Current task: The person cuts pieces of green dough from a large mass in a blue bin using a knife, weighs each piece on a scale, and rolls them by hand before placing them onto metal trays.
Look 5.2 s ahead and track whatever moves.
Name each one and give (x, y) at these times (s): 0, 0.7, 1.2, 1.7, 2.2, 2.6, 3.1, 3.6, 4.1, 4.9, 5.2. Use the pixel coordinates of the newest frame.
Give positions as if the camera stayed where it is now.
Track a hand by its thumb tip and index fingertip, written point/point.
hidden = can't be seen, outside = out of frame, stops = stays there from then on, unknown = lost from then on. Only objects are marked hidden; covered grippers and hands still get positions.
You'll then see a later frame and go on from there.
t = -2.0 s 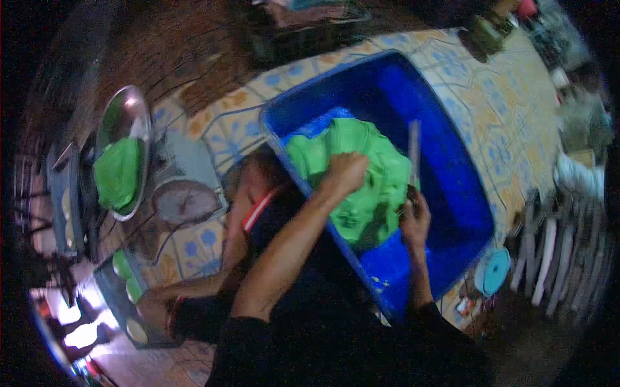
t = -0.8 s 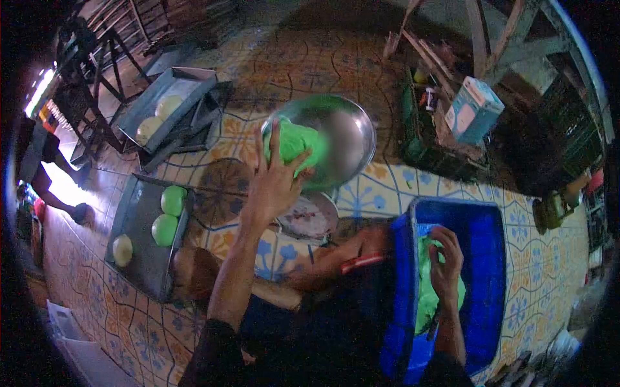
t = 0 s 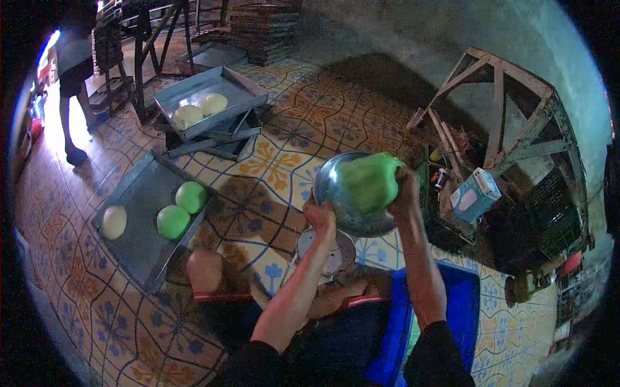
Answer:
knife with dark handle: (419, 328) (419, 328) (419, 328) (419, 328) (419, 328) (419, 328) (419, 328) (419, 328) (419, 328) (470, 361) (473, 342)
green dough portion: (369, 182) (319, 289) (313, 306) (313, 299) (312, 295) (305, 303) (255, 260) (145, 255) stops
left hand: (328, 195)/(317, 184) (291, 276)/(294, 280) (275, 263)/(291, 276) (280, 268)/(286, 271) (285, 276)/(287, 274) (278, 286)/(261, 263) (229, 268)/(212, 254) (134, 294)/(127, 279) (330, 336)/(333, 315) (434, 335)/(453, 316) (428, 322)/(439, 305)
right hand: (398, 168)/(389, 162) (330, 269)/(330, 270) (336, 283)/(337, 278) (316, 284)/(320, 276) (318, 273)/(320, 275) (293, 292)/(295, 283) (223, 264)/(236, 214) (138, 264)/(133, 250) (379, 273)/(384, 256) (467, 363)/(469, 361) (469, 357)/(470, 354)

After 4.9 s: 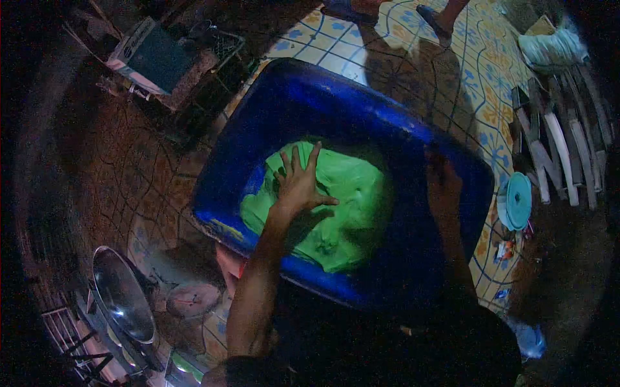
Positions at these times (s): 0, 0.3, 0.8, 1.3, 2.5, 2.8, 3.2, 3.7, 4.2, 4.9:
knife with dark handle: (431, 147) (397, 126) (312, 200) (317, 270) (300, 244) (295, 236) (295, 236) (295, 236) (295, 236) (330, 203)
green dough portion: hidden hidden (290, 226) (204, 258) (122, 297) (121, 316) (127, 303) (136, 304) stops
left hand: (333, 197)/(318, 146) (322, 167)/(308, 131) (289, 238)/(259, 206) (168, 314)/(131, 255) (109, 326)/(101, 313) (87, 326)/(90, 325) (92, 306)/(86, 303) (133, 345)/(123, 344) (134, 371)/(130, 369) (148, 361)/(145, 358)
right hand: (428, 168)/(426, 158) (415, 164)/(414, 154) (355, 244)/(347, 230) (328, 277)/(311, 257) (241, 269)/(227, 263) (194, 324)/(183, 321) (164, 323)/(159, 301) (139, 282)/(128, 264) (190, 269)/(180, 257) (346, 206)/(339, 195)

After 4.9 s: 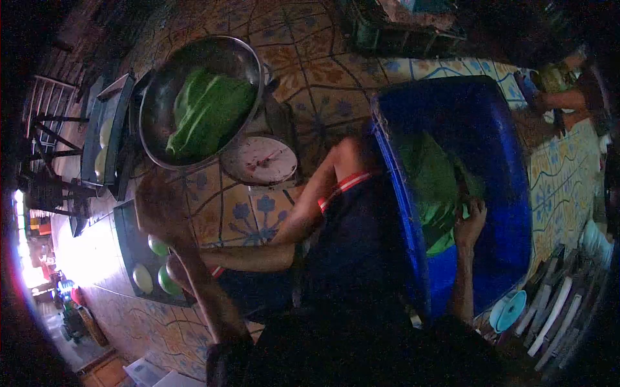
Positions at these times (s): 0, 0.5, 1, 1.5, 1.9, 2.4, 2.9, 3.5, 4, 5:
knife with dark handle: (462, 193) (358, 162) (163, 125) (194, 165) (451, 127) (493, 187) (444, 137) (213, 63) (307, 218) (447, 192)
green dough portion: (208, 113) (207, 110) (194, 104) (203, 116) (203, 116) (203, 116) (203, 116) (196, 110) (200, 118) (200, 118)
small green dough scrap: hidden hidden (148, 124) (133, 113) (134, 210) hidden hidden hidden hidden hidden
left hand: (156, 180)/(152, 174) (167, 136)/(160, 128) (140, 118)/(137, 109) (118, 138)/(108, 121) (120, 210)/(100, 202) (478, 274)/(503, 255) (168, 141)/(157, 126) (187, 127)/(184, 115) (94, 155)/(93, 131) (169, 158)/(172, 149)
right hand: (464, 206)/(469, 194) (486, 174)/(492, 161) (198, 160)/(194, 141) (204, 178)/(193, 151) (453, 169)/(457, 153) (476, 217)/(488, 206) (441, 182)/(441, 165) (227, 111)/(223, 97) (334, 248)/(320, 223) (303, 155)/(274, 135)

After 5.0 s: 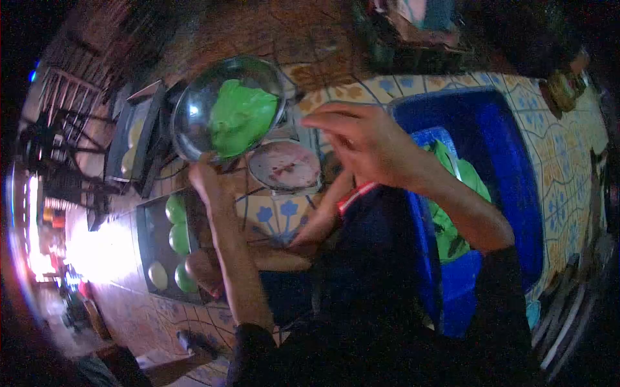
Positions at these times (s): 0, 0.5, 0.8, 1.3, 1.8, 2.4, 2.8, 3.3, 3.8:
green dough portion: (241, 117) (227, 114) (210, 75) (313, 230) (295, 233) (316, 218) (328, 226) (320, 249) (297, 203)
left hand: (205, 151)/(207, 145) (207, 143)/(199, 135) (200, 155)/(199, 146) (240, 215)/(272, 203) (237, 227)/(257, 215) (266, 214)/(282, 196) (285, 210)/(302, 196) (271, 240)/(268, 196) (232, 245)/(214, 237)
right hand: (328, 142)/(307, 123) (213, 105)/(214, 105) (184, 16)/(173, 28) (292, 201)/(301, 194) (267, 215)/(274, 209) (305, 207)/(310, 202) (315, 202)/(322, 198) (290, 229)/(295, 223) (214, 223)/(215, 191)

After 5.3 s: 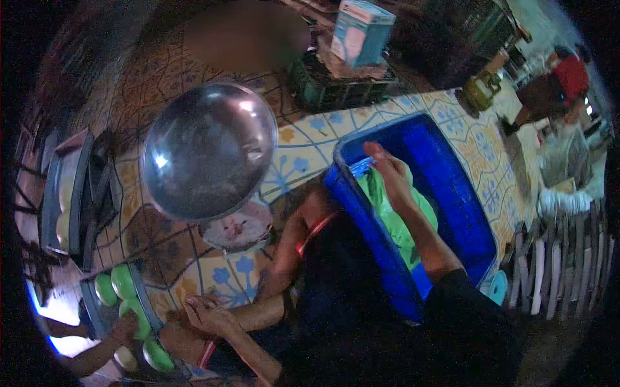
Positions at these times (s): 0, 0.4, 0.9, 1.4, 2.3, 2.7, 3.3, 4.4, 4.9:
knife with dark handle: (410, 214) (410, 214) (410, 214) (410, 214) (410, 214) (407, 205) (474, 204) (416, 238) (379, 214)
green dough portion: hidden hidden hidden hidden hidden hidden hidden (424, 193) (466, 88)
left hand: (188, 300)/(193, 292) (189, 279)/(198, 265) (169, 205)/(154, 190) (168, 212)/(144, 190) (378, 178)/(371, 166) (420, 163)/(412, 167) (411, 191)/(411, 177) (435, 195)/(434, 186) (442, 117)/(453, 58)
right hand: (379, 150)/(368, 147) (376, 173)/(363, 177) (207, 187)/(191, 159) (200, 201)/(173, 199) (387, 232)/(367, 195) (423, 228)/(424, 214) (474, 217)/(477, 209) (427, 259)/(423, 242) (413, 246)/(402, 234)

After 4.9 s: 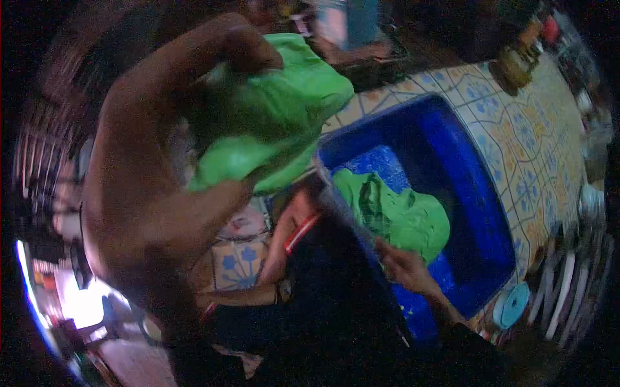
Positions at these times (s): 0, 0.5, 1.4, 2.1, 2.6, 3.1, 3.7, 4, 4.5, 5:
knife with dark handle: (354, 221) (348, 189) (286, 154) (386, 169) (438, 179) (432, 202) (367, 281) stops
green dough portion: (271, 116) (153, 181) (172, 190) (173, 190) (173, 190) (173, 190) (173, 190) (171, 181) (173, 237) (194, 286)
green dough strip: hidden hidden hidden (145, 121) (293, 125) (408, 215) hidden hidden hidden hidden
left hand: (253, 169)/(252, 71) (163, 187)/(135, 156) (173, 166)/(164, 154) (104, 143)/(115, 146) (303, 242)/(284, 210) (227, 253)/(223, 247) (160, 219)/(154, 209) (171, 211)/(164, 204) (153, 268)/(158, 241) (180, 308)/(185, 292)
right hand: (385, 261)/(379, 244) (367, 221)/(362, 201) (310, 198)/(310, 167) (152, 207)/(146, 193) (426, 215)/(435, 191) (426, 230)/(434, 213) (197, 216)/(179, 204) (168, 208)/(156, 202) (141, 229)/(136, 216) (181, 283)/(190, 267)

